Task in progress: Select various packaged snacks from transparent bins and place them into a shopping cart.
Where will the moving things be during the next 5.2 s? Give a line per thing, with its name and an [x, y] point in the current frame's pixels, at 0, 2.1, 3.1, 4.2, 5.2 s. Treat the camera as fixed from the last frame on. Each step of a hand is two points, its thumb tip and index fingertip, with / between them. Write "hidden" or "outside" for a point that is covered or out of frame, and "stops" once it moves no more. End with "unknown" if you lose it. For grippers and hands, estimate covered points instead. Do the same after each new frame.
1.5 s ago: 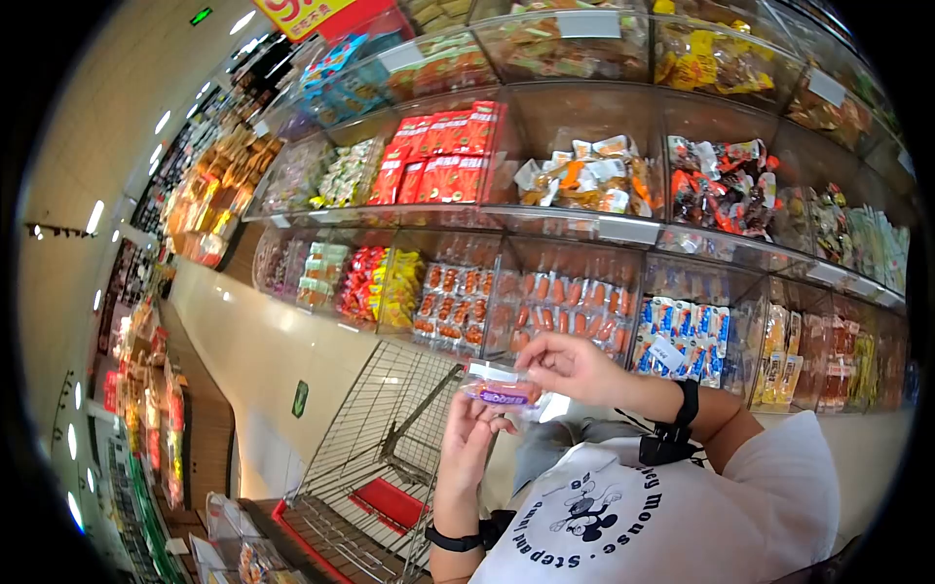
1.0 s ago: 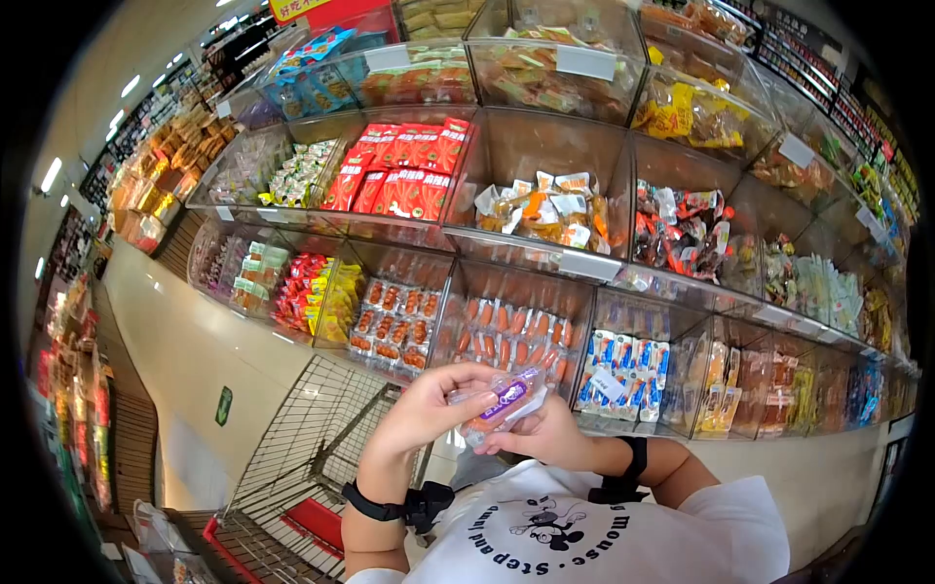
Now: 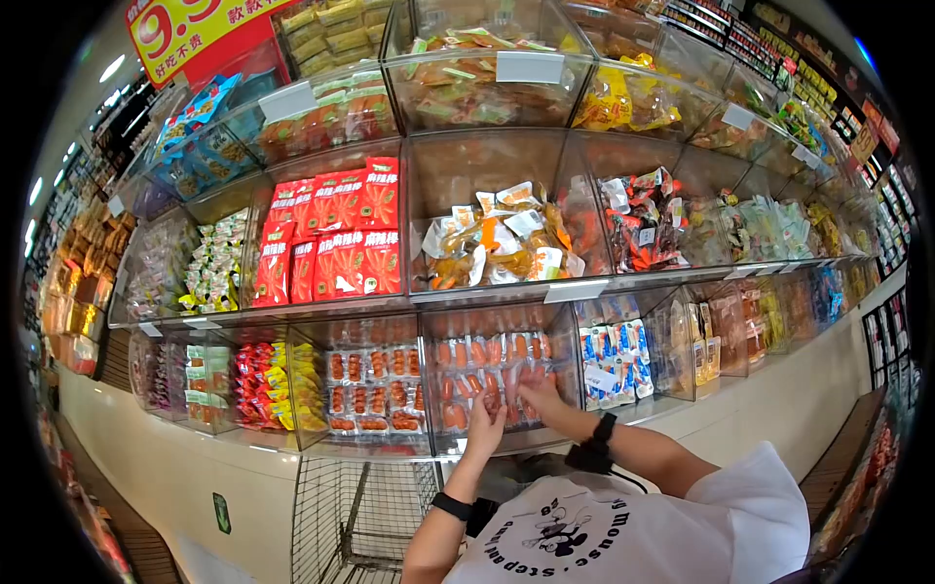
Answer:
left hand: [500, 408]/[486, 392] outside outside outside outside
right hand: [516, 387]/[515, 379] outside [426, 572]/[424, 574] outside outside

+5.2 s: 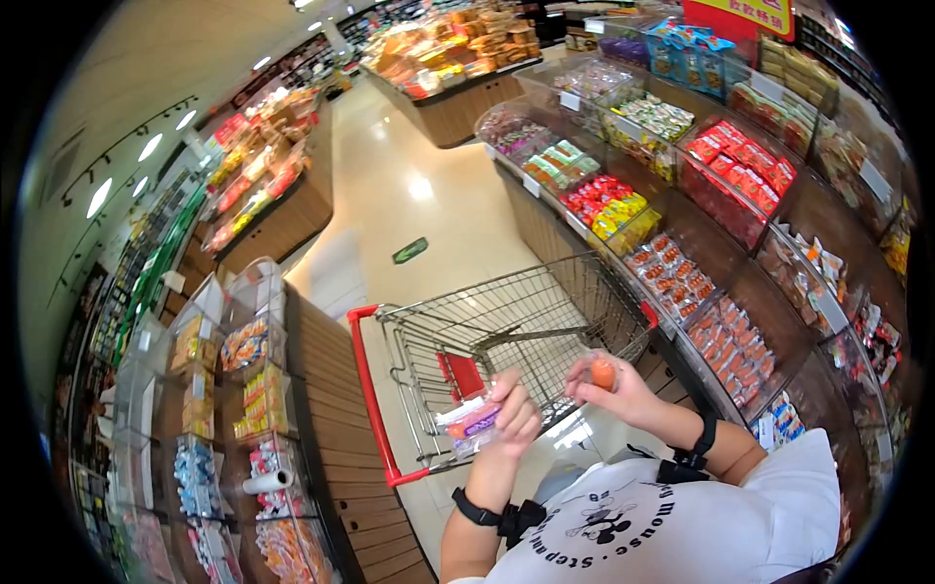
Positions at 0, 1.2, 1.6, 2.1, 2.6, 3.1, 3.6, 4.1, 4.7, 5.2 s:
small sausage packet with purple label: [602, 374] [823, 344] [836, 321] [824, 293] [755, 340] hidden hidden hidden hidden hidden
small sausage packet with purple label: [472, 423] [805, 396] [812, 339] [796, 294] [741, 330] [677, 305] [711, 308] [718, 318] [711, 328] hidden
left hand: [496, 375]/[497, 399] [811, 356]/[805, 362] [813, 301]/[808, 309] [803, 274]/[800, 276] [752, 317]/[749, 316] [682, 286]/[678, 289] [714, 290]/[711, 291] [721, 305]/[725, 303] [686, 288]/[685, 291] [658, 304]/[659, 306]
right hand: [581, 392]/[575, 377] [818, 361]/[832, 318] [844, 316]/[838, 307] [838, 284]/[826, 283] [761, 340]/[756, 345] [771, 356]/[777, 358] [774, 355]/[775, 362] [725, 323]/[715, 328] [715, 326]/[711, 325] [712, 325]/[712, 333]

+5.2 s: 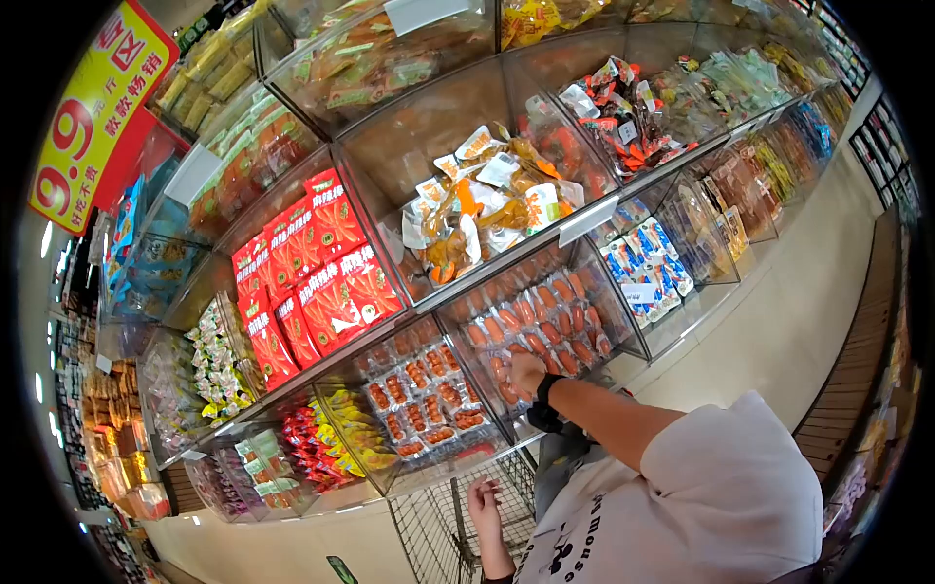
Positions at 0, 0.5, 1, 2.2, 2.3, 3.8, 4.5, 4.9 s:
clear bin of packaged sausages: [535, 330] [535, 330] [544, 343] [547, 336] [545, 336] [539, 337] [556, 345] [551, 341]
left hand: [486, 486]/[486, 478] [506, 439]/[505, 435] [506, 435]/[502, 448] [542, 420]/[550, 417] [540, 422]/[547, 419] [641, 459]/[642, 457] [561, 410]/[562, 412] [561, 410]/[560, 410]
right hand: [504, 372]/[512, 371] [635, 380]/[639, 373] [658, 353]/[660, 341] [585, 264]/[568, 251] [586, 262]/[568, 251] [592, 267]/[578, 262] [673, 353]/[669, 343] [658, 368]/[656, 348]

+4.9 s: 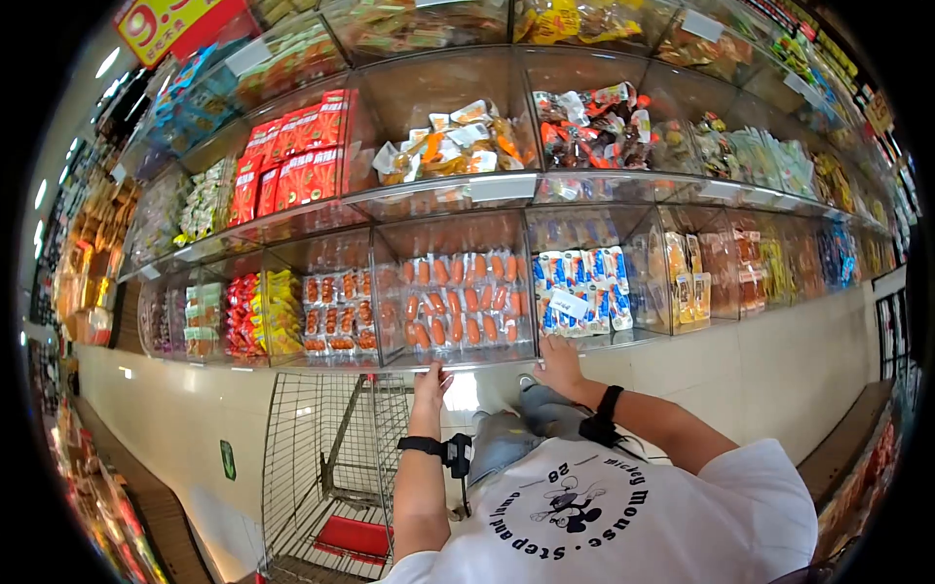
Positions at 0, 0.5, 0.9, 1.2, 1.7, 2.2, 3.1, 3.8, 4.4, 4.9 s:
clear bin of packaged sausages: [459, 298] [462, 295] [459, 298] [457, 340] [455, 383] [486, 465] [792, 480] [825, 314] [819, 260] [821, 261]
left hand: [439, 362]/[440, 362] [438, 361]/[439, 363] [433, 377]/[431, 380] [439, 425]/[439, 425] [436, 460]/[437, 460] [441, 509]/[439, 499] [674, 503]/[667, 487] [729, 295]/[728, 298] [740, 236]/[738, 245] [739, 286]/[732, 293]
right hand: [539, 365]/[545, 345] [578, 356]/[578, 336] [537, 268]/[534, 249] [468, 271]/[465, 257] [466, 316]/[472, 306] [474, 375]/[480, 363] [783, 458]/[779, 457] [815, 334]/[812, 338] [806, 271]/[799, 273] [811, 268]/[807, 263]

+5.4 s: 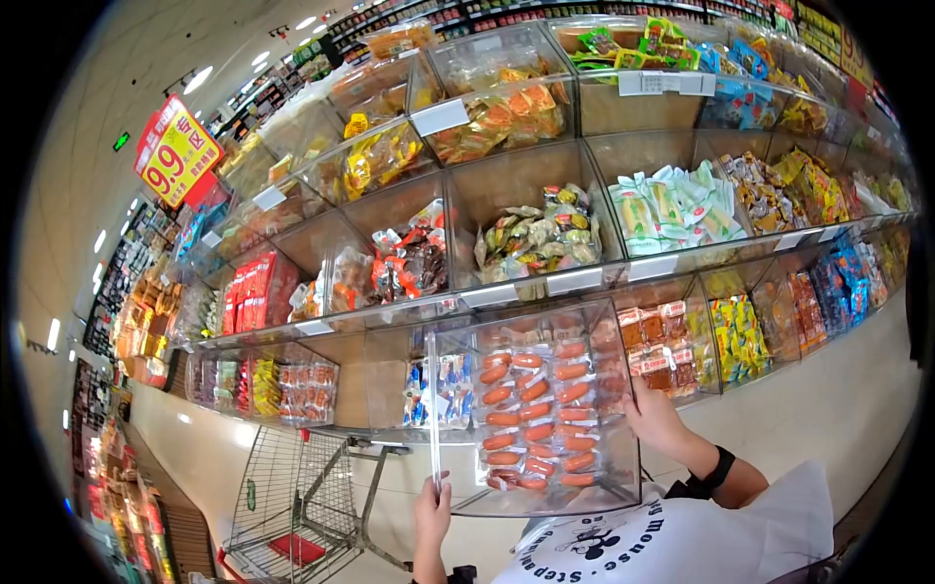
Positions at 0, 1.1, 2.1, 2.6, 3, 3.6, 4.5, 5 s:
clear bin of packaged sausages: [536, 415] [534, 423] [671, 391] [659, 371] [678, 368] stops
left hand: [447, 487]/[445, 478] [444, 496]/[445, 497] [601, 454]/[594, 452] [589, 416]/[587, 419] [509, 516]/[510, 507] outside [327, 573]/[332, 570] [135, 552]/[128, 536]
right hand: [624, 393]/[629, 379] [621, 423]/[630, 413] [753, 341]/[758, 346] [733, 287]/[738, 297] unknown

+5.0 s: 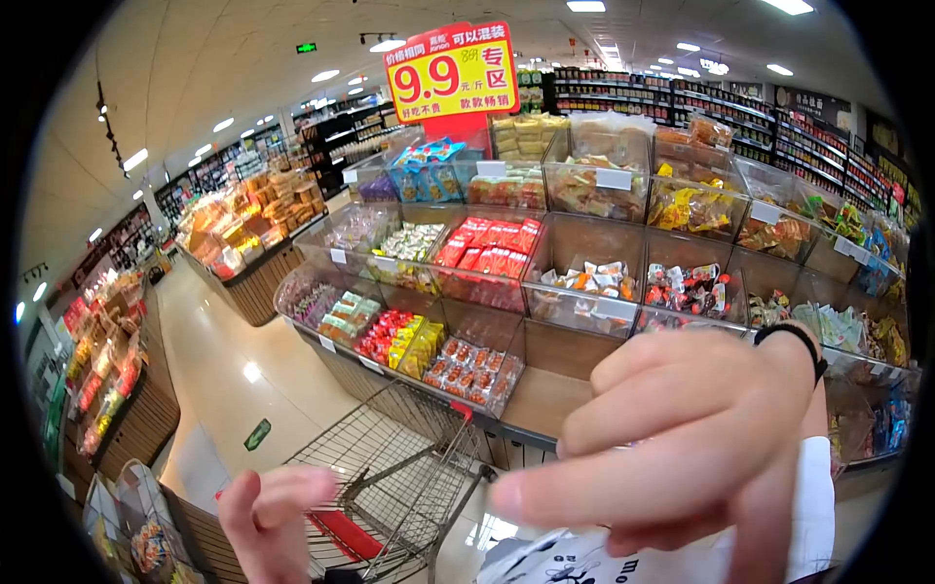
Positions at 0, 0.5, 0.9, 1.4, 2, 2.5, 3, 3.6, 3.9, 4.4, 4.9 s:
left hand: [271, 547]/[263, 481] [290, 406]/[306, 394] [443, 423]/[446, 420] [525, 299]/[529, 294] [534, 291]/[544, 272] [535, 292]/[542, 275] [534, 288]/[544, 271] [536, 282]/[541, 276] [535, 283]/[539, 277] [533, 286]/[537, 280] [531, 260]/[534, 255]
right hand: [589, 538]/[579, 525] [553, 338]/[539, 311] [595, 302]/[596, 291] [608, 298]/[614, 285] [632, 312]/[625, 295] [627, 309]/[620, 294] [624, 319]/[640, 310] [629, 317]/[628, 319] [618, 302]/[623, 294] [614, 304]/[619, 297] [614, 284]/[622, 275]

